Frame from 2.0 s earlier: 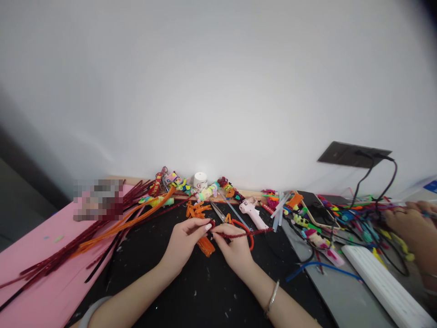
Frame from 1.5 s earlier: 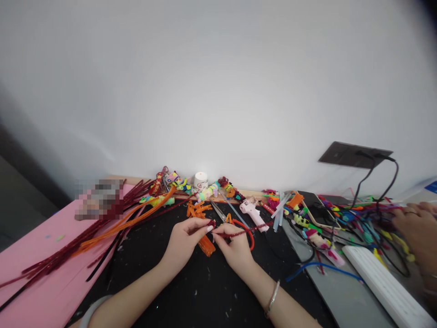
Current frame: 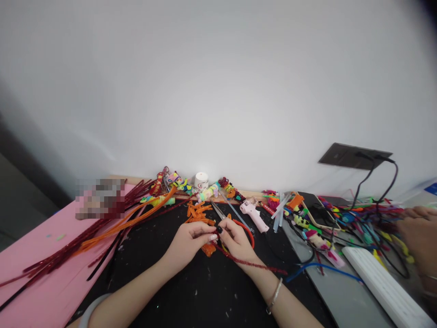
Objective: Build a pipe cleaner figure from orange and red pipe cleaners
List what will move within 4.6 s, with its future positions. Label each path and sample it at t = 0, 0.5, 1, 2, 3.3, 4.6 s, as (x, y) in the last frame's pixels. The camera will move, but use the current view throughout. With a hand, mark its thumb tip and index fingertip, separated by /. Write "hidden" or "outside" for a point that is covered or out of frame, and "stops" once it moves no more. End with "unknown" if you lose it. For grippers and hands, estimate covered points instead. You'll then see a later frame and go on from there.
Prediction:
dark red pipe cleaner: (239, 261) (238, 261) (238, 261) (238, 261) (236, 258) (230, 224)
left hand: (216, 236)/(217, 234) (217, 237)/(214, 234) (218, 237)/(213, 235) (217, 238)/(213, 236) (216, 237)/(213, 234) (211, 231)/(213, 222)

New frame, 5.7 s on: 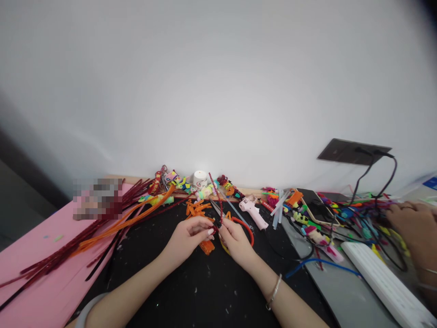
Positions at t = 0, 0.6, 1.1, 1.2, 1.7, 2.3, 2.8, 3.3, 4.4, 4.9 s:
dark red pipe cleaner: (221, 213) (222, 213) (214, 208) (213, 207) (213, 206) (204, 199) stops
pink hot glue gun: (252, 211) (252, 211) (249, 207) (249, 207) (254, 201) (242, 211) (237, 216) stops
left hand: (216, 232)/(213, 227) (219, 240)/(216, 236) (212, 225)/(209, 220) (212, 224)/(208, 219) (211, 223)/(208, 219) (202, 214)/(200, 209) (203, 213)/(200, 209) (202, 214)/(200, 210) (201, 212)/(198, 208) (200, 212)/(197, 207)
right hand: (218, 224)/(222, 236) (218, 222)/(226, 233) (248, 214)/(248, 203) (252, 216)/(254, 204) (256, 213)/(257, 207) (232, 215)/(237, 223) (226, 221)/(232, 234) (225, 223)/(233, 234) stops

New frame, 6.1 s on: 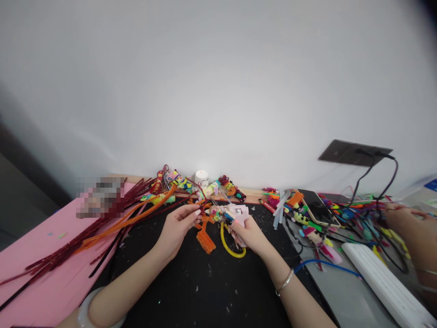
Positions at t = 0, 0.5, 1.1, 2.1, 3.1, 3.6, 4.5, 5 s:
dark red pipe cleaner: (205, 200) (202, 198) (202, 198) (205, 202) (231, 219) (228, 221) (226, 231) (224, 234)
pink hot glue gun: (238, 215) (235, 216) (240, 212) (251, 206) (253, 211) stops
left hand: (202, 212)/(200, 208) (199, 209)/(196, 204) (198, 208)/(196, 204) (203, 214)/(202, 211) (214, 231)/(213, 229) (212, 224)/(210, 220) (209, 219)/(207, 216) (210, 219)/(208, 216)
right hand: (225, 223)/(232, 233) (226, 227)/(234, 234) (229, 220)/(234, 223) (254, 214)/(257, 203) (230, 218)/(232, 220) (229, 218)/(231, 225) (220, 230)/(218, 236) (217, 234)/(214, 239)

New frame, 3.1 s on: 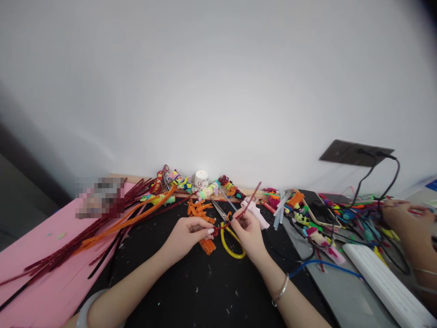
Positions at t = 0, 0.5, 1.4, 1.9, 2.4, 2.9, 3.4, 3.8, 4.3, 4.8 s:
dark red pipe cleaner: (231, 220) (228, 222) (226, 232) (225, 235) stops
left hand: (214, 232)/(213, 230) (212, 225)/(210, 220) (209, 220)/(207, 216) (210, 220)/(208, 217) (211, 221)/(209, 218) stops
right hand: (230, 219)/(233, 221) (230, 219)/(231, 226) (220, 231)/(218, 237) (217, 234)/(214, 240) stops

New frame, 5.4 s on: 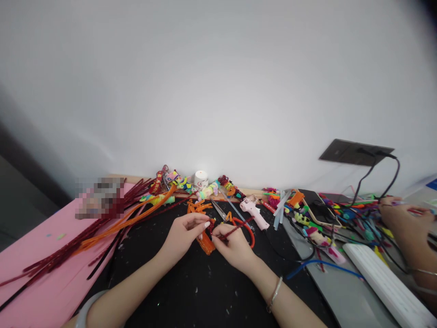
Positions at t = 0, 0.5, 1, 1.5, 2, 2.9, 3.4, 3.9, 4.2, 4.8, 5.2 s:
dark red pipe cleaner: (222, 237) (222, 237) (229, 219) (225, 213) (225, 215) (220, 216) (214, 213) (206, 214) (202, 209) stops
pink hot glue gun: (253, 212) (253, 212) (253, 212) (253, 212) (253, 212) (253, 212) (251, 209) (256, 199) (248, 209) (243, 216) (243, 216)
left hand: (211, 224)/(210, 221) (211, 222)/(209, 220) (212, 226)/(212, 221) (216, 235)/(216, 232) (215, 236)/(215, 233) (214, 235)/(214, 232) (212, 229)/(210, 225) (207, 221)/(207, 218) (204, 216)/(202, 214) (205, 218)/(202, 218) (205, 219)/(203, 219)
right hand: (214, 236)/(214, 243) (214, 237)/(214, 242) (221, 221)/(224, 229) (224, 222)/(229, 231) (222, 222)/(229, 235) (232, 218)/(232, 226) (254, 217)/(257, 208) (249, 205)/(250, 203) (240, 213)/(240, 220) (238, 220)/(231, 227) (238, 220)/(232, 227)

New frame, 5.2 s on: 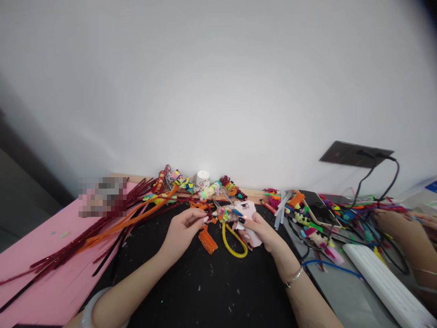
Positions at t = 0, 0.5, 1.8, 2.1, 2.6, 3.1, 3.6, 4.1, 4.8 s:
right hand: (240, 220)/(235, 227) (239, 219)/(234, 227) (237, 221)/(243, 230) (238, 220)/(242, 228) (239, 219)/(243, 226) (238, 219)/(243, 230) stops

